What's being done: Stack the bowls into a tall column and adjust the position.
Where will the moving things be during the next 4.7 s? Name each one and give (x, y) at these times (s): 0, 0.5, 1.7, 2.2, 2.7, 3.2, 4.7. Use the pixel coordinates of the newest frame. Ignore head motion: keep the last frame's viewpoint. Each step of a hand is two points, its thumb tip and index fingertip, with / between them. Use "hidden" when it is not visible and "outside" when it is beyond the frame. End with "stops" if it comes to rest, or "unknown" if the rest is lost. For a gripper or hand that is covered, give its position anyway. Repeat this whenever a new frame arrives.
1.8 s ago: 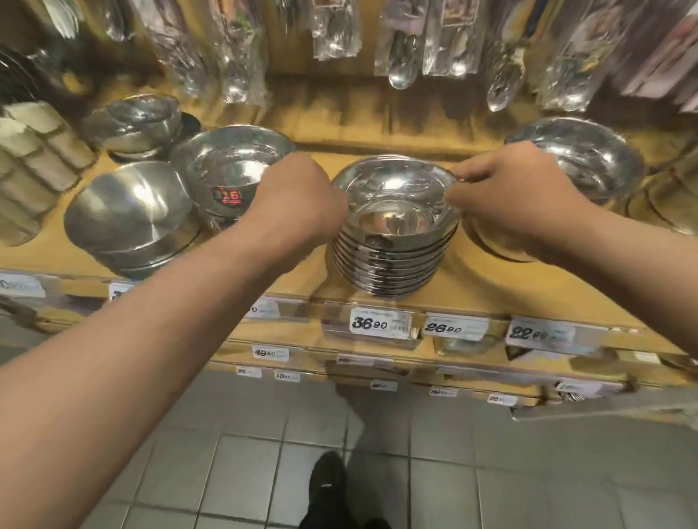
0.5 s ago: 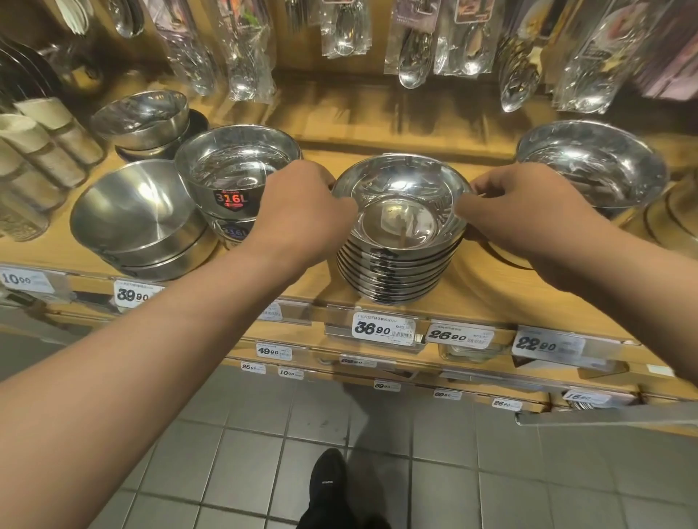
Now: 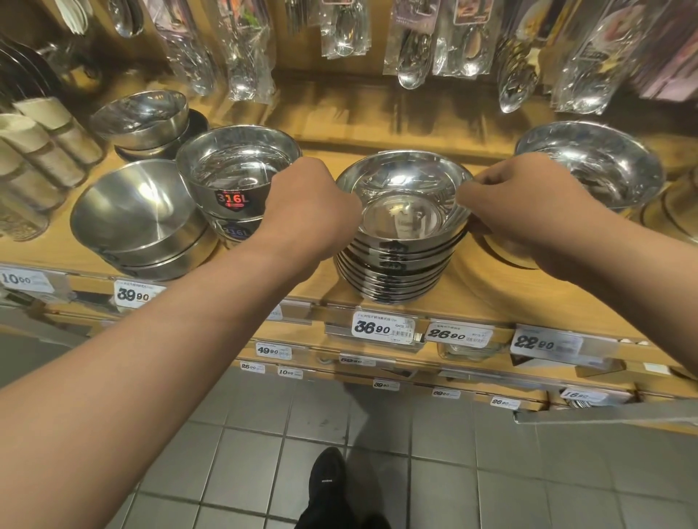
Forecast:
stack of shiny flared steel bowls: (401, 226) (400, 227) (403, 183) (407, 168) stops
stack of straight-sided labelled steel bowls: (234, 183) (234, 183) (234, 183) (234, 183) (234, 183) (255, 192) (252, 185)
left hand: (335, 196)/(329, 209) (338, 200)/(338, 208) (358, 179)/(377, 192) (248, 305)/(269, 308) (147, 187)/(142, 192) (204, 164)/(213, 177) (197, 159)/(216, 163)
right hand: (465, 195)/(473, 212) (457, 196)/(467, 219) (453, 177)/(429, 182) (414, 275)/(403, 284) (307, 176)/(307, 183) (274, 166)/(281, 178) (273, 179)/(291, 160)

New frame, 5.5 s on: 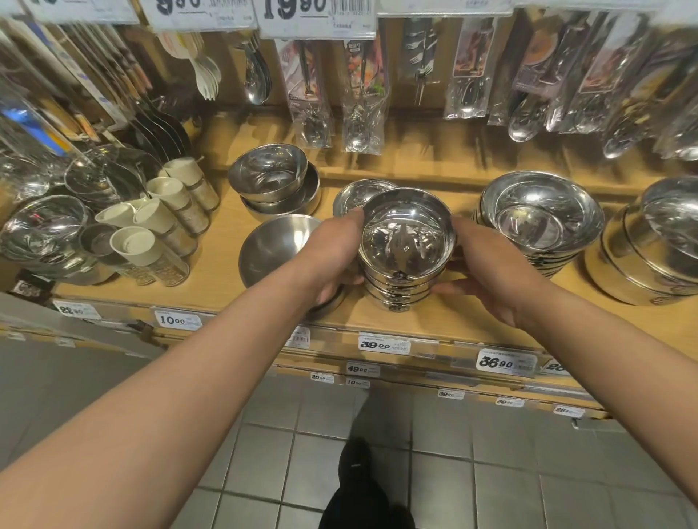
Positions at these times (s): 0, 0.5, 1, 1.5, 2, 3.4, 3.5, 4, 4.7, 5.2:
stack of wide brushed steel bowls: (278, 253) (278, 253) (278, 253) (284, 260) (262, 255) (247, 251) stops
shiny steel bowl with blue sticker: (267, 172) (267, 172) (267, 172) (267, 172) (267, 172) (267, 172) (267, 172) (264, 169) (315, 206) (432, 275)
shiny flared steel bowl: (360, 196) (360, 196) (360, 196) (360, 196) (360, 196) (360, 196) (360, 196) (360, 196) (360, 196) (371, 212)
left hand: (360, 208)/(379, 228) (321, 230)/(331, 241) (222, 281)/(221, 285) (240, 255)/(241, 262) (221, 248)/(236, 244) (205, 194)/(207, 185) (210, 181)/(212, 175) (236, 173)/(230, 170) (217, 175)/(223, 182) (341, 190)/(348, 183)
right hand: (443, 218)/(420, 232) (463, 238)/(448, 256) (327, 313)/(340, 303) (301, 282)/(326, 272) (295, 267)/(304, 244) (285, 196)/(308, 193) (286, 179)/(300, 182) (284, 173)/(289, 177) (342, 247)/(354, 212) (451, 329)/(466, 287)

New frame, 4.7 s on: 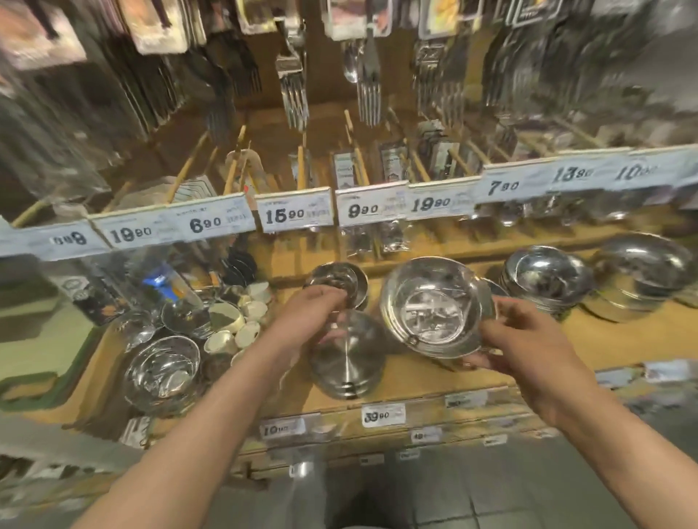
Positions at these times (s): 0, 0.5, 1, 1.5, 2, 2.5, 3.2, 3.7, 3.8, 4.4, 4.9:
shiny steel bowl with blue sticker: (434, 307) (527, 336) (532, 350) (557, 356) (696, 439) (686, 377) (686, 282) (666, 280) (649, 278) (564, 257) (552, 270)
shiny flared steel bowl: (493, 292) (414, 290) (417, 291) (401, 267) (527, 317) outside outside (697, 267) (677, 265) (576, 244) (561, 259)
left hand: (343, 297)/(349, 301) (395, 283)/(393, 275) (393, 289)/(390, 287) (367, 281)/(376, 274) (471, 345)/(478, 316) (637, 369)/(649, 340) (653, 264)/(642, 276) (642, 265)/(654, 271) (621, 262)/(629, 266) (528, 245)/(524, 258) (504, 270)/(511, 268)
right hand: (469, 331)/(467, 306) (561, 369)/(560, 339) (561, 383)/(568, 357) (599, 389)/(599, 362) outside outside outside (689, 274)/(672, 262) (672, 271)/(657, 260) (592, 250)/(585, 252) (578, 256)/(571, 259)

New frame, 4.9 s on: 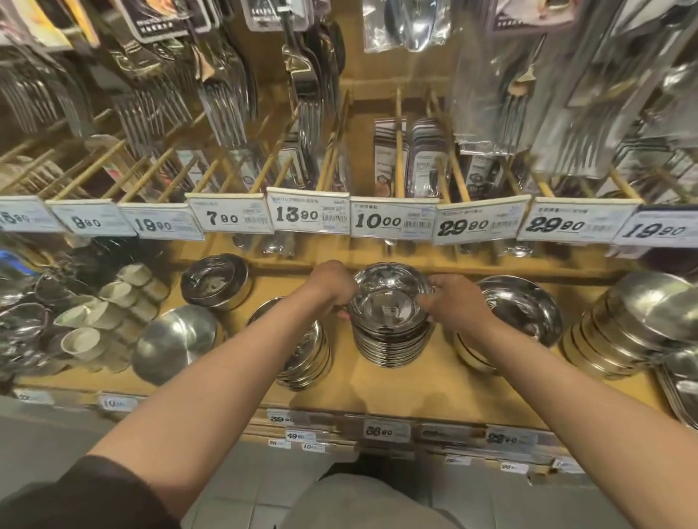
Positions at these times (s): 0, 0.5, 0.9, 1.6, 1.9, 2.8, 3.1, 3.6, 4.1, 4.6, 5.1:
stack of shiny flared steel bowls: (389, 336) (389, 336) (389, 336) (389, 336) (390, 324) (389, 312) stops
small straight-sided steel bowl: (214, 279) (214, 279) (214, 279) (214, 279) (214, 279) (214, 279) (214, 279) (214, 279) (212, 279) (233, 289) (203, 278)
left hand: (345, 296)/(347, 295) (351, 302)/(353, 300) (350, 299)/(356, 295) (348, 299)/(350, 284) (369, 279)/(364, 294) (345, 275)/(357, 283) (237, 327)/(248, 336) (117, 345)/(117, 352) (161, 279)/(162, 285) (194, 272)/(198, 273) (160, 262)/(169, 257)
right hand: (417, 296)/(415, 297) (420, 300)/(423, 302) (421, 303)/(423, 310) (426, 301)/(418, 300) (435, 293)/(417, 305) (436, 290)/(418, 309) (382, 306)/(376, 331) (227, 362)/(221, 350) (199, 297)/(191, 304) (234, 303)/(224, 304) (243, 293)/(245, 295)

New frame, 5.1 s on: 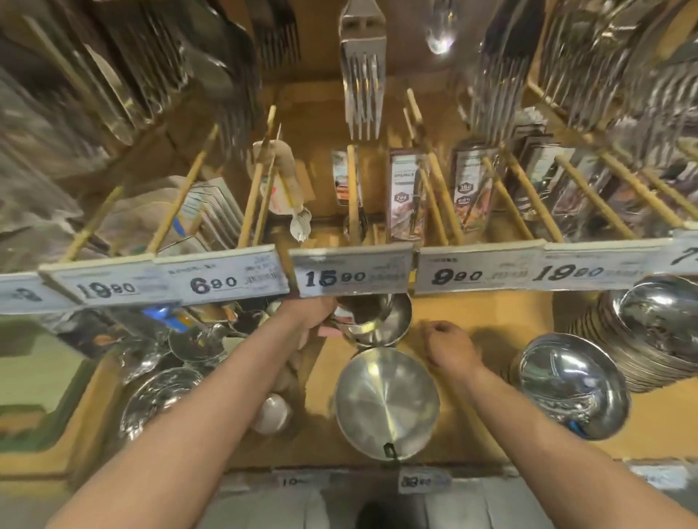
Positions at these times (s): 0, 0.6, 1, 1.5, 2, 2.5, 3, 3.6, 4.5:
small straight-sided steel bowl: (360, 310) (316, 321) (312, 313) (324, 301) (325, 321) (307, 341) (309, 361) (396, 372) (630, 371)
wide brushed steel bowl: (382, 323) (386, 314) (409, 317) (402, 353) (396, 399) (389, 392) (387, 392) (403, 412) (403, 412)
left hand: (337, 299)/(347, 290) (289, 338)/(293, 326) (281, 340)/(284, 330) (301, 336)/(304, 328) (299, 367)/(300, 346) (278, 392)/(282, 382) (285, 417)/(290, 408) (386, 444)/(385, 422) (657, 376)/(627, 377)
right hand: (424, 325)/(419, 325) (409, 317)/(409, 323) (438, 319)/(438, 331) (433, 357)/(432, 374) (444, 383)/(435, 371) (427, 366)/(423, 366) (423, 364)/(422, 364) (476, 387)/(465, 381) outside

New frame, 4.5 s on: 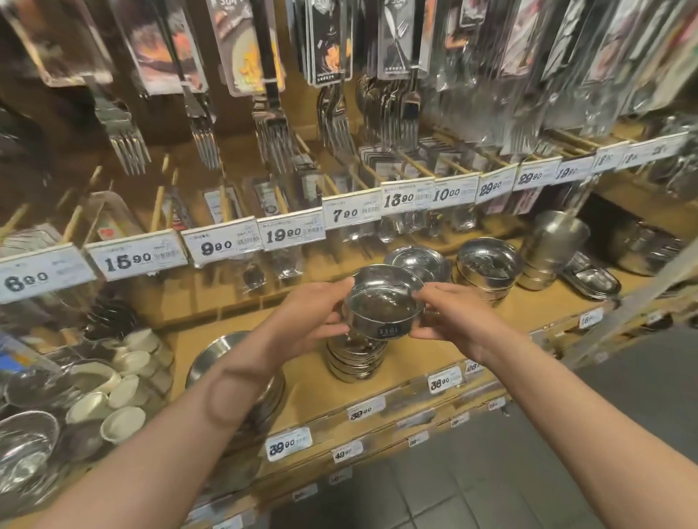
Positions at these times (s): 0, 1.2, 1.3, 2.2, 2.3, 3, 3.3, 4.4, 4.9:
stack of straight-sided labelled steel bowls: (354, 354) (354, 354) (354, 354) (364, 338) (363, 337) (362, 327) (359, 312) (360, 308) (371, 296)
small straight-sided steel bowl: (384, 301) (362, 314) (361, 314) (356, 312) (356, 311) (356, 308) (352, 294) stops
left hand: (356, 284)/(358, 296) (326, 309)/(327, 311) (327, 311)/(324, 311) (325, 308)/(344, 311) (325, 306)/(344, 310) (316, 305)/(332, 315) (314, 289)/(331, 303) (317, 284)/(334, 304) (309, 292)/(304, 304)
right hand: (410, 300)/(402, 301) (382, 303)/(383, 300) (381, 303)/(379, 299) (381, 290)/(367, 303) (381, 291)/(367, 305) (383, 287)/(364, 303) (383, 272)/(360, 289) (376, 279)/(357, 295) (403, 273)/(390, 285)

